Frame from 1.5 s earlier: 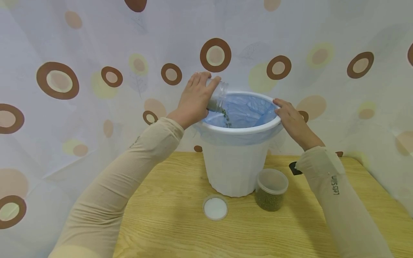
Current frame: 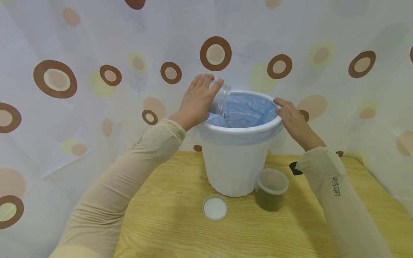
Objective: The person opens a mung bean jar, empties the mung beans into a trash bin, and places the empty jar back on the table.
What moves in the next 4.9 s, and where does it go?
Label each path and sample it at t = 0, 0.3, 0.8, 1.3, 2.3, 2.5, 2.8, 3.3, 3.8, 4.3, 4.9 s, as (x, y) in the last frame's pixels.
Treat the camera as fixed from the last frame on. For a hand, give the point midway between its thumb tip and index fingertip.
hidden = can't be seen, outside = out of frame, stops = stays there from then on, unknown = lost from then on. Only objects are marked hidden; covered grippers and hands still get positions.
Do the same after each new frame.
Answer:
clear plastic mung bean jar: (216, 97) (216, 97) (216, 96) (218, 98) (218, 104) (220, 92) (220, 99) (222, 82) (220, 94) stops
left hand: (218, 96) (219, 95) (218, 95) (219, 94) (222, 97) (224, 89) (224, 93) (225, 87) (223, 91) (222, 96) (222, 96)

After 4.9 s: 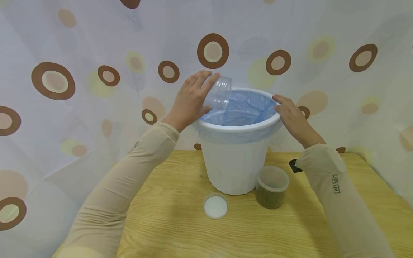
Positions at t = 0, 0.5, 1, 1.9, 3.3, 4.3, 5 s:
clear plastic mung bean jar: (214, 91) (212, 90) (207, 89) (193, 85) (173, 94) (169, 117) (175, 133)
left hand: (219, 94) (216, 93) (210, 90) (200, 86) (181, 95) (177, 120) (183, 133)

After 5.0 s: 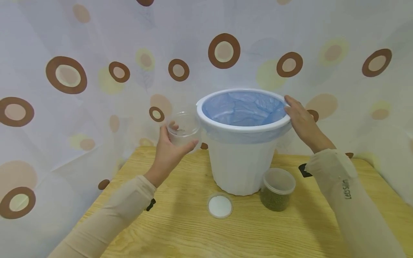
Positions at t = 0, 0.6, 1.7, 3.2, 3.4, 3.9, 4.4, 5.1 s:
clear plastic mung bean jar: (184, 131) (186, 135) (188, 142) (188, 154) (189, 156) (192, 163) (195, 172) (198, 178)
left hand: (192, 132) (193, 136) (194, 142) (194, 152) (194, 154) (198, 161) (200, 169) (202, 174)
right hand: (288, 101) (289, 101) (303, 110) (285, 151) (281, 155) (274, 165) (271, 172) (263, 183)

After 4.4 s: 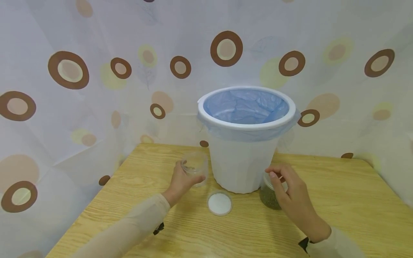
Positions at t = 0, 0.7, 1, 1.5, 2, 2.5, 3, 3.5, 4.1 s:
clear plastic mung bean jar: (196, 170) (198, 175) (199, 177) stops
left hand: (200, 167) (203, 172) (203, 173) (203, 175) (204, 176) (203, 176) (200, 172) (218, 172) (255, 192)
right hand: (271, 171) (264, 182) (260, 187) (258, 194) (258, 198) (258, 198) (258, 200) (258, 206) (261, 219)

